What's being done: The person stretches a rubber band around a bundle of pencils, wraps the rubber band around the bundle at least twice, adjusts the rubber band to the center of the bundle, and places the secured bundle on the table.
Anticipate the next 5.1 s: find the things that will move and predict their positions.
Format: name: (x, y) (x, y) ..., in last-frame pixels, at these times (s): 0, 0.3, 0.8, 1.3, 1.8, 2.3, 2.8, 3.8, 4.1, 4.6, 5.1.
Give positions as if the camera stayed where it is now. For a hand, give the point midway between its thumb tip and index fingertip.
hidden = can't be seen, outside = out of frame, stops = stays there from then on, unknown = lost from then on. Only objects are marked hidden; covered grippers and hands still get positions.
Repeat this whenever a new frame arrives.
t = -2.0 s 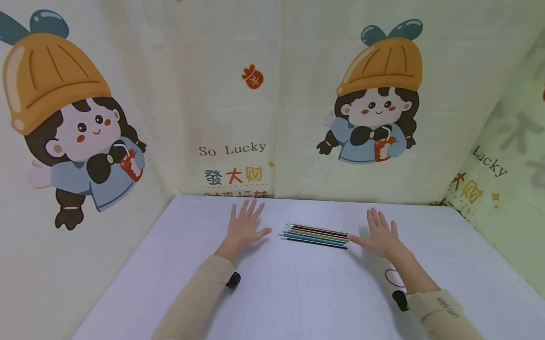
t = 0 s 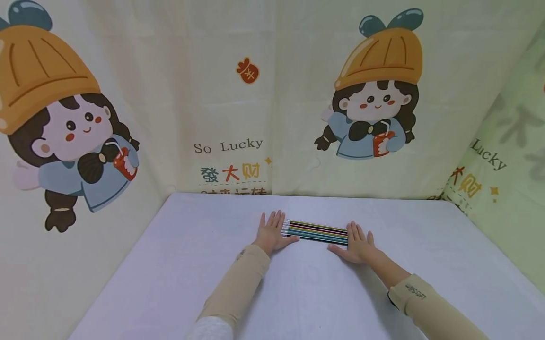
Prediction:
left hand: (290, 228) (290, 227) (289, 227) (303, 229) (310, 232) (312, 233) (312, 234) (310, 235) (309, 235) (312, 228) (313, 229)

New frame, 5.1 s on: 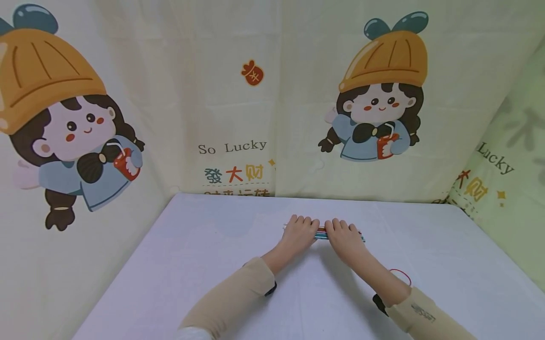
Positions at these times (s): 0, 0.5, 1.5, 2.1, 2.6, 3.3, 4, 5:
bundle of colored pencils: (322, 233) (322, 234) (313, 230) (313, 230) (307, 231) (310, 234) stops
red rubber band: (400, 278) (400, 278) (400, 278) (400, 278) hidden hidden (355, 241) (343, 236)
left hand: (316, 231) (313, 232) (304, 228) (303, 228) (298, 230) (302, 231) stops
right hand: (334, 236) (334, 238) (347, 237) (348, 237) (389, 269) (396, 280) (362, 244) (347, 243)

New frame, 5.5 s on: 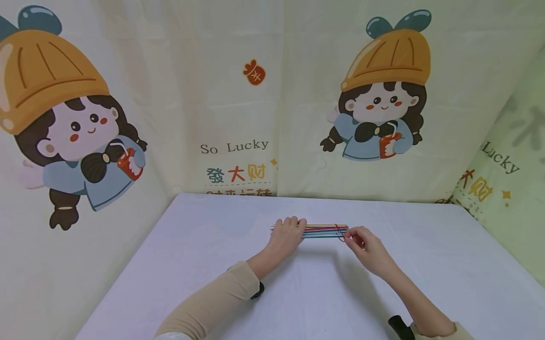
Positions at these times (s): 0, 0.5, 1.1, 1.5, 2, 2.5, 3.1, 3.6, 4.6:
bundle of colored pencils: (311, 230) (308, 228) (308, 222) (309, 218) (308, 214) (308, 216) (309, 223) (311, 222) (310, 217)
red rubber band: (340, 233) (335, 233) (334, 234) (339, 228) (339, 218) (337, 216) (342, 223) (338, 223) (336, 219)
left hand: (303, 233) (299, 229) (298, 223) (299, 221) stops
right hand: (347, 243) (341, 248) (337, 248) (345, 236) (357, 223) (352, 219) (343, 220) (338, 221) (339, 234)

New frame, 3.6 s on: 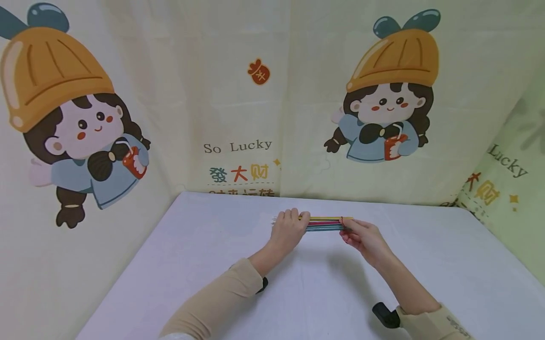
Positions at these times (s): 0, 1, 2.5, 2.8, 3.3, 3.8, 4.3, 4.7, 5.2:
left hand: (303, 221) (303, 220) (297, 210) (296, 209) (297, 214) (298, 216) (297, 217) (300, 223) (305, 228)
right hand: (342, 223) (343, 237) (353, 218) (352, 221) (343, 223) (341, 227) (344, 221) (341, 233) (337, 240)

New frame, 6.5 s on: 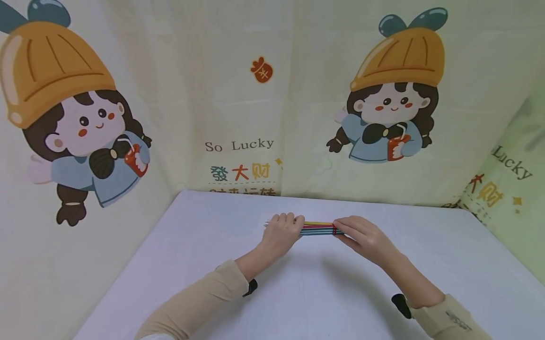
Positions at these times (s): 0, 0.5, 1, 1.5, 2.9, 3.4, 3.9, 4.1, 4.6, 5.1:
bundle of colored pencils: (308, 228) (307, 229) (310, 226) (310, 231) (318, 233) (313, 229) (311, 227) (311, 228) stops
right hand: (336, 236) (332, 237) (334, 233) (331, 238) (330, 240) (338, 234) (331, 233) (334, 232) (332, 235) (324, 236)

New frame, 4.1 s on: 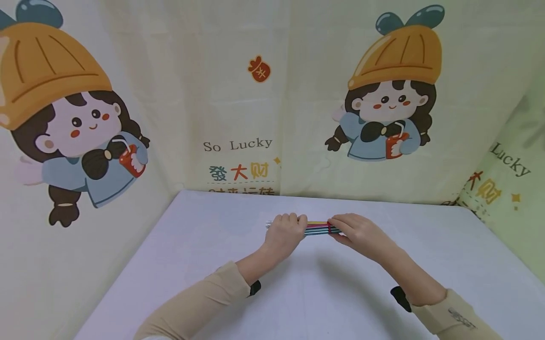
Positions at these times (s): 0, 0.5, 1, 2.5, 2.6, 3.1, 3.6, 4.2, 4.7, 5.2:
red rubber band: (329, 228) (329, 229) (329, 231) (324, 228) (324, 231) (322, 225) (321, 226) (320, 228) (314, 227) (321, 224)
right hand: (333, 231) (331, 234) (323, 235) (325, 231) (322, 232) (325, 228) (321, 235) (324, 232) (325, 231) (332, 230)

